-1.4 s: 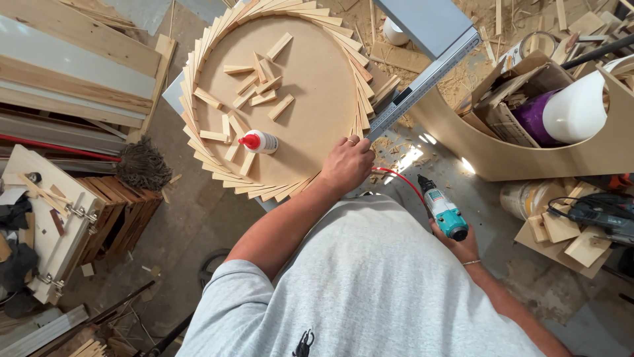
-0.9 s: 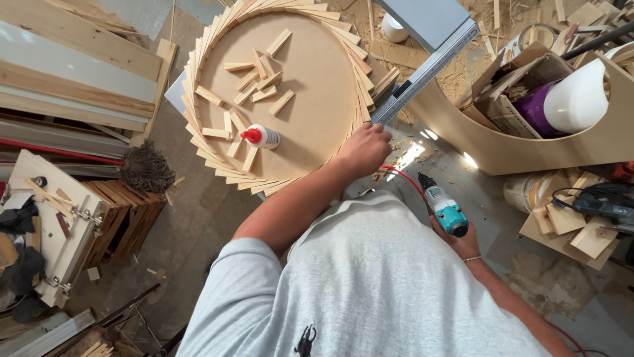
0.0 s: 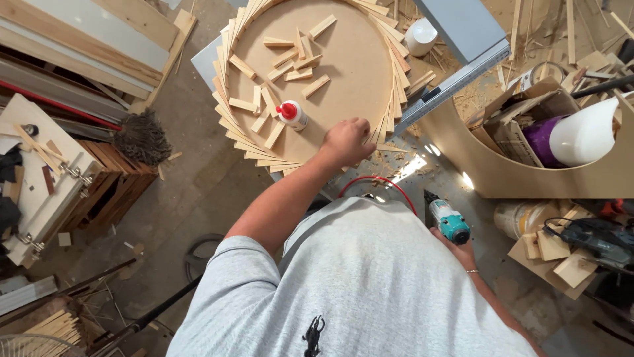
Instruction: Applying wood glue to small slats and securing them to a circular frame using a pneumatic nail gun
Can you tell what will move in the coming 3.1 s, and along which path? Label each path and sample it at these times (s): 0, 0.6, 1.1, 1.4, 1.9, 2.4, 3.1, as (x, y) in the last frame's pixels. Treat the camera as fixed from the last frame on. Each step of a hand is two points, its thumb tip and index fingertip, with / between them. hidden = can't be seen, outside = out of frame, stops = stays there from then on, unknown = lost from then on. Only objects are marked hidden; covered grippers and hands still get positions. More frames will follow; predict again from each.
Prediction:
teal pneumatic nail gun with red hose: (447, 219) (424, 234) (406, 245) (415, 241) (449, 215) (487, 97) (456, 14)
left hand: (374, 147)/(367, 136) (381, 156)/(384, 134) (376, 154)/(385, 139) (378, 154)/(389, 137) (358, 151)/(355, 148) (322, 188)/(317, 190) (294, 210)/(293, 217)
right hand: (420, 235)/(441, 231) (406, 240)/(417, 245) (386, 249)/(399, 254) (397, 243)/(409, 248) (431, 222)/(430, 232) (477, 123)/(482, 121) (460, 23)/outside

